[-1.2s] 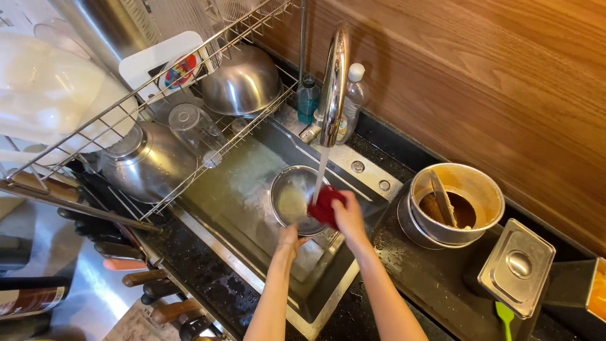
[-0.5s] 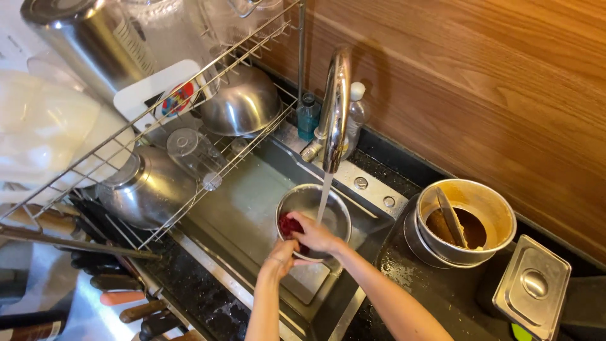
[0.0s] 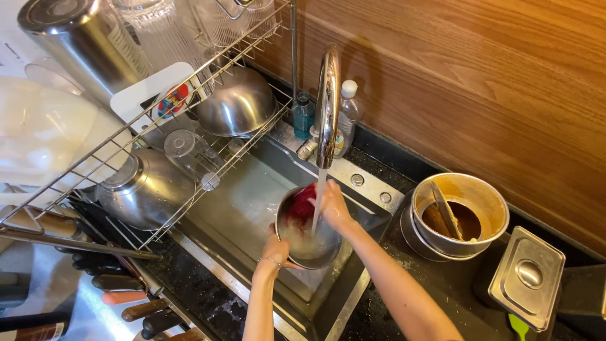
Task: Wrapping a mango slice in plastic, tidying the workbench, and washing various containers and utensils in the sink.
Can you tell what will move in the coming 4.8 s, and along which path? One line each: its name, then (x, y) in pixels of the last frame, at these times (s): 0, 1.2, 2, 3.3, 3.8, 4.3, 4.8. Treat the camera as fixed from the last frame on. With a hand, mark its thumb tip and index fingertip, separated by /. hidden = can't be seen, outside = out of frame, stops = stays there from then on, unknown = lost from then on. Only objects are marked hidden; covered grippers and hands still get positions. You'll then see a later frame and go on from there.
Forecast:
small stainless steel bowl: (309, 228) (314, 224) (318, 256) (300, 218) (308, 229) (299, 216) (308, 222)
red scrubbing cloth: (304, 205) (293, 220) (326, 235) (326, 232) (333, 222) (349, 212) (374, 178)
left hand: (288, 242)/(277, 222) (304, 250)/(297, 238) (310, 254)/(310, 248) (281, 212)/(291, 215) (299, 198)/(298, 217) (325, 215)/(320, 210) (315, 222)/(315, 213)
right hand: (311, 202)/(313, 189) (293, 217)/(296, 205) (322, 261)/(329, 246) (329, 230)/(328, 224) (328, 201)/(316, 205) (352, 201)/(355, 197) (347, 196)/(350, 191)

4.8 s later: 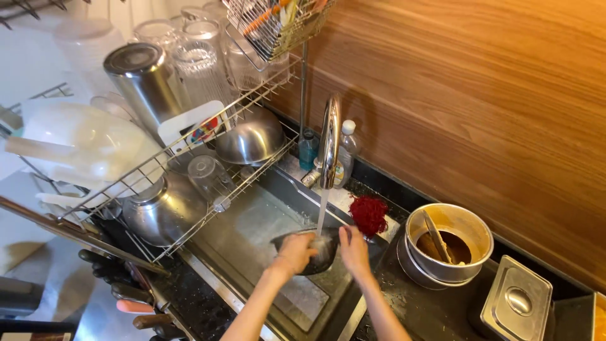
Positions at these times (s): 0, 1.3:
small stainless steel bowl: (307, 252) (237, 131)
left hand: (313, 252)/(314, 244) (238, 154)/(236, 163)
right hand: (343, 230)/(346, 226) (305, 249)/(300, 253)

